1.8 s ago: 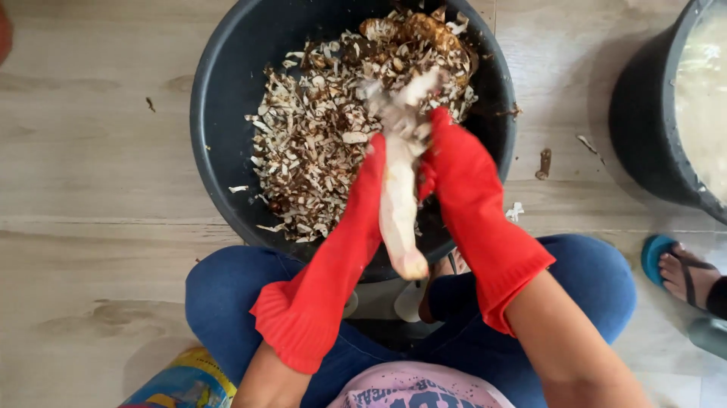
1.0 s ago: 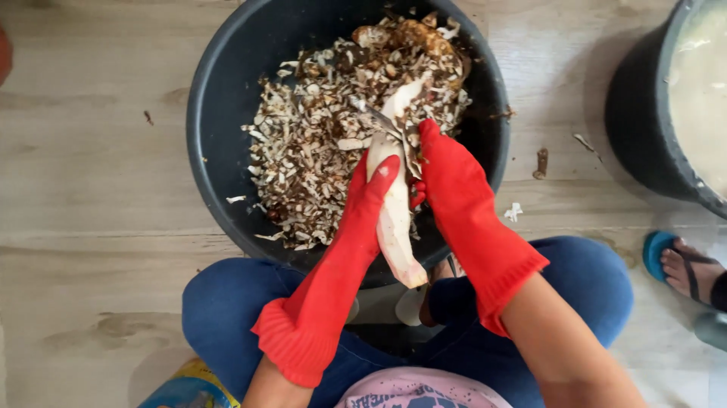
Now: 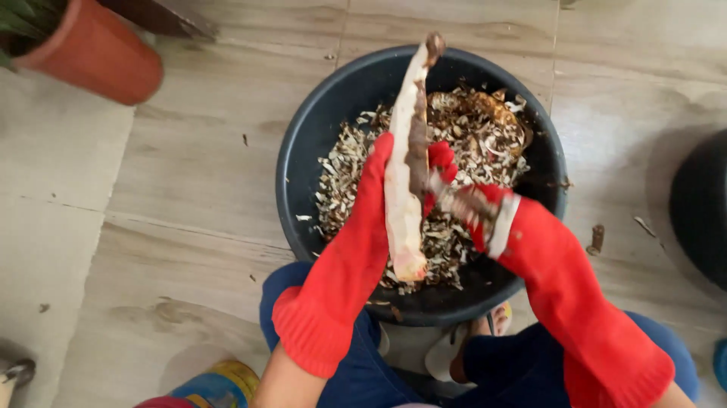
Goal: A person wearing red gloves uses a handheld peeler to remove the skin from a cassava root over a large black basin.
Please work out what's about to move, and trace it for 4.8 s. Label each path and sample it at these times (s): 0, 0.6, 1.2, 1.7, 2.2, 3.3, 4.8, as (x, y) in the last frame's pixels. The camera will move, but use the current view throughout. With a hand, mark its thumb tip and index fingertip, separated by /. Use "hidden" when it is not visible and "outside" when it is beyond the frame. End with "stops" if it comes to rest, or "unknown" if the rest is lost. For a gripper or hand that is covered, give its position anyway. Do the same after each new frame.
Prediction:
cassava root: (407, 159) (387, 144) (408, 161) (411, 165) (427, 171) (427, 176) (437, 189)
metal peeler with yellow handle: (471, 207) (425, 266) (435, 237) (430, 244) (447, 197) (439, 183) (453, 186)
left hand: (387, 135)/(426, 128) (364, 121)/(409, 90) (384, 140)/(424, 112) (387, 139)/(433, 114) (415, 142)/(452, 124) (412, 154)/(464, 167) (423, 172)/(426, 161)
right hand: (481, 223)/(463, 206) (436, 359)/(399, 281) (447, 247)/(443, 217) (454, 253)/(435, 218) (464, 193)/(463, 183) (451, 179)/(458, 173) (462, 197)/(470, 185)

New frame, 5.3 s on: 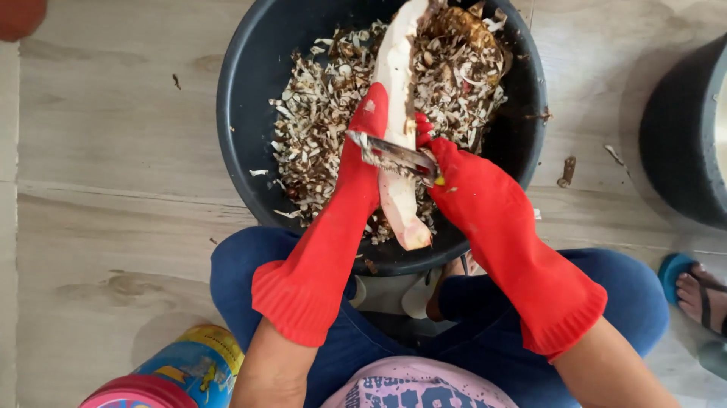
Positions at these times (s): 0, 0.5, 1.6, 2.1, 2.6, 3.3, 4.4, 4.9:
cassava root: (395, 127) (412, 151) (398, 131) (389, 128) (403, 133) (403, 142) (412, 160) (428, 180)
metal peeler with yellow handle: (407, 159) (425, 130) (417, 173) (415, 162) (415, 157) (422, 142) (421, 167) (457, 125)
left hand: (373, 110)/(398, 96) (373, 154)/(399, 130) (390, 138)/(399, 123) (354, 108)/(412, 101) (400, 128)/(444, 128) (396, 124)/(430, 129) (465, 142)/(477, 143) (437, 164)/(457, 159)
right hand: (429, 178)/(435, 150) (445, 138)/(451, 139) (442, 207)/(452, 172) (431, 187)/(443, 155) (424, 173)/(439, 145) (440, 166)/(448, 134) (447, 186)/(449, 156) (467, 127)/(469, 140)

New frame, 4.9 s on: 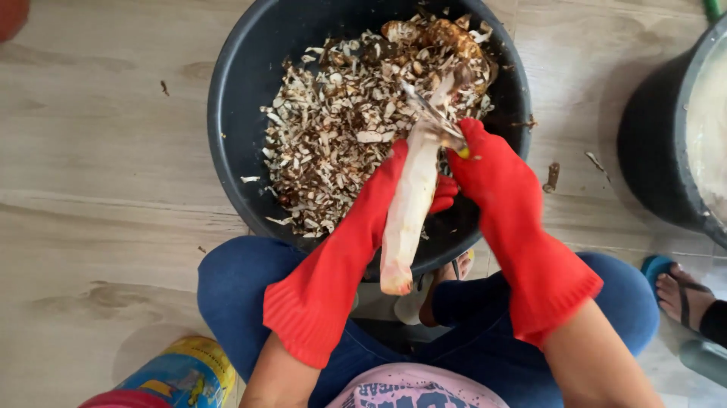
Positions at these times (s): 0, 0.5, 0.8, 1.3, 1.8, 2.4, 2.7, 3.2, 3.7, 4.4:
cassava root: (416, 181) (400, 153) (412, 177) (434, 206) (406, 190) (409, 191) (409, 202) (399, 189) (399, 172) (419, 149)
metal peeler with yellow handle: (443, 127) (424, 175) (435, 160) (455, 114) (504, 88) (433, 127) (450, 99) (421, 124) (484, 87) (520, 88)
left hand: (424, 165)/(443, 161) (431, 143)/(452, 158) (412, 187)/(395, 190) (441, 171)/(432, 159) (420, 154)/(406, 146) (427, 159)/(405, 145) (429, 166)/(408, 154) (422, 160)/(391, 140) (410, 143)/(418, 133) (418, 161)/(421, 119)
right hand: (452, 128)/(454, 141) (439, 178)/(440, 169) (453, 146)/(457, 168) (469, 133)/(479, 121) (479, 115)/(485, 96) (457, 148)/(447, 119) (482, 127)/(466, 104) (448, 140)/(437, 124) (455, 113)/(452, 101) (476, 117)/(464, 135)

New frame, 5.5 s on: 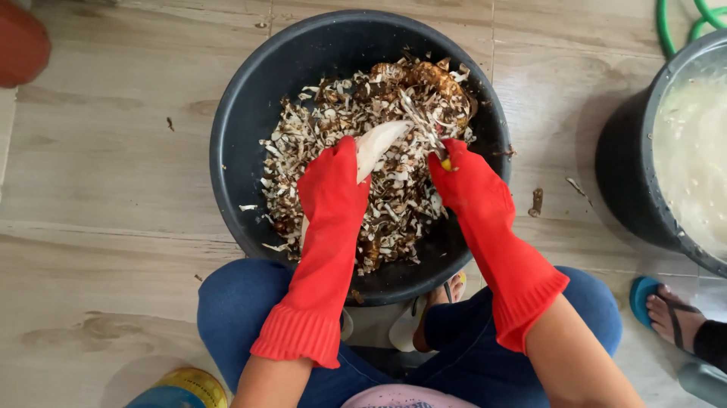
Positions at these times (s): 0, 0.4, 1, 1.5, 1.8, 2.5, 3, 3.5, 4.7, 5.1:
cassava root: (363, 159) (369, 174) (361, 195) (371, 203) (373, 203) (377, 212) (361, 178) (369, 173) (380, 173) (388, 181)
metal peeler with yellow handle: (432, 136) (418, 138) (424, 148) (405, 165) (420, 152) (445, 146) (420, 175) (391, 203) (391, 208) (402, 184)
left hand: (362, 172)/(351, 157) (378, 178)/(364, 166) (378, 185)/(356, 161) (389, 187)/(367, 175) (393, 182)/(368, 173) (383, 174)/(371, 167) (330, 150)/(380, 142) (341, 144)/(392, 146) (358, 147)/(396, 148) (376, 153)/(418, 163)
right hand: (426, 168)/(443, 149) (432, 165)/(434, 144) (418, 165)/(428, 151) (434, 183)/(429, 157) (433, 171)/(435, 160) (431, 162)/(439, 163) (388, 198)/(390, 200) (415, 226)/(399, 189) (414, 223)/(405, 195) (418, 200)/(417, 178)

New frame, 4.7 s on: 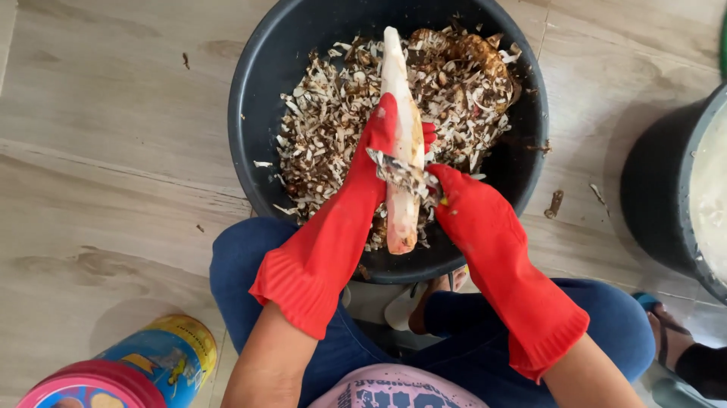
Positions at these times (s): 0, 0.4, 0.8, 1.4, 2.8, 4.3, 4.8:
cassava root: (404, 142) (412, 151) (418, 181) (410, 178) (365, 123) (327, 94) (378, 126)
metal peeler with yellow handle: (415, 179) (431, 155) (443, 146) (453, 161) (459, 192) (418, 164) (439, 153)
left hand: (386, 109)/(426, 117) (405, 118)/(446, 137) (422, 142)/(454, 177) (471, 122)/(497, 136) (349, 78)/(352, 79) (348, 77)/(311, 59) (429, 106)/(377, 76)
right hand: (436, 198)/(431, 168) (446, 174)/(448, 151) (468, 163)/(459, 136) (466, 159)/(472, 156) (431, 202)/(432, 193) (414, 179)/(428, 140) (412, 160)/(414, 164)

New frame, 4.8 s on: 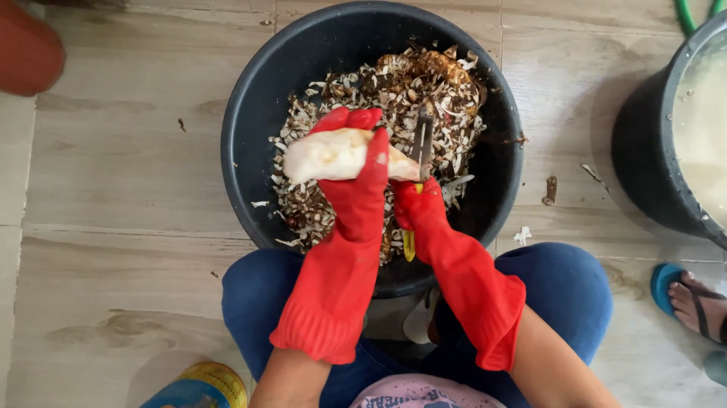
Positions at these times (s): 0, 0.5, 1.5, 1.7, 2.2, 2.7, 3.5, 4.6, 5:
cassava root: (346, 156) (339, 149) (430, 218) (439, 213) (406, 157) (422, 171) (395, 151) (452, 221) (434, 189)
metal peeler with yellow handle: (420, 168) (439, 149) (485, 119) (496, 113) (423, 168) (439, 136) (429, 184) (538, 102) (509, 112)
left hand: (388, 131)/(337, 113) (241, 188)/(257, 168) (442, 189)/(453, 199) (444, 201)/(444, 197) (412, 158)/(421, 155) (412, 164)/(445, 192) (377, 140)/(415, 142) (444, 223)/(476, 224) (455, 205)/(434, 163)
right hand: (396, 179)/(398, 182) (436, 178)/(434, 152) (464, 127)/(456, 126) (480, 121)/(477, 118) (437, 194)/(431, 168) (460, 169)/(456, 147) (438, 207)/(427, 161) (507, 108)/(468, 122) (491, 116)/(467, 116)

